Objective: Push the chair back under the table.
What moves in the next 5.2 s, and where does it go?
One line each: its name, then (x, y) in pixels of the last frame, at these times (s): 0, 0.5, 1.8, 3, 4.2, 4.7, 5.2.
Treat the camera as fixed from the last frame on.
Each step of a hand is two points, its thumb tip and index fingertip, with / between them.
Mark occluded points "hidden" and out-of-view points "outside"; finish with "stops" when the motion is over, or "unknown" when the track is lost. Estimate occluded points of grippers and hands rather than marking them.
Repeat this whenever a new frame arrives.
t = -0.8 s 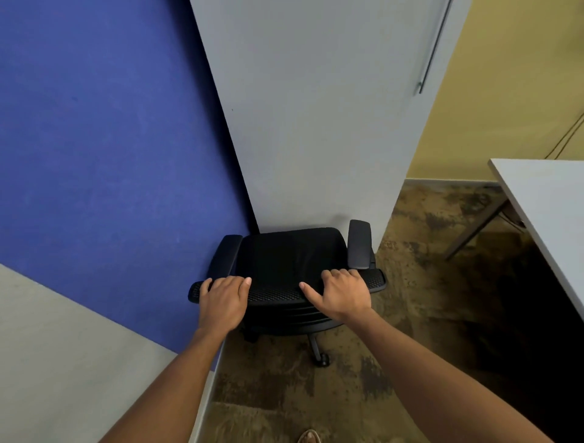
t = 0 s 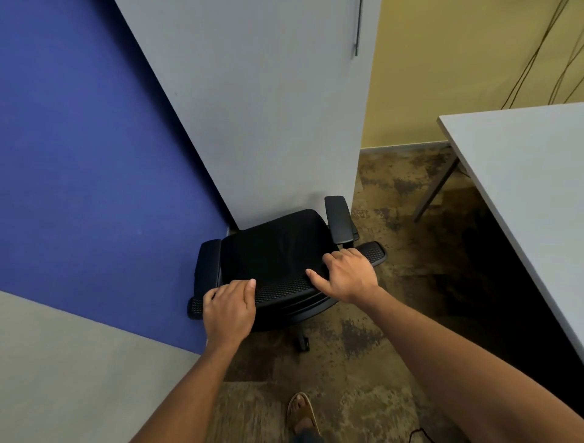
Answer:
black mesh office chair: (281, 279) (325, 297) (475, 362) outside outside outside outside
left hand: (248, 281)/(250, 288) (293, 296)/(290, 302) (439, 319)/(423, 325) outside/(583, 379) outside outside outside
right hand: (309, 269)/(333, 272) (358, 291)/(382, 298) (526, 395)/(545, 425) outside outside outside outside

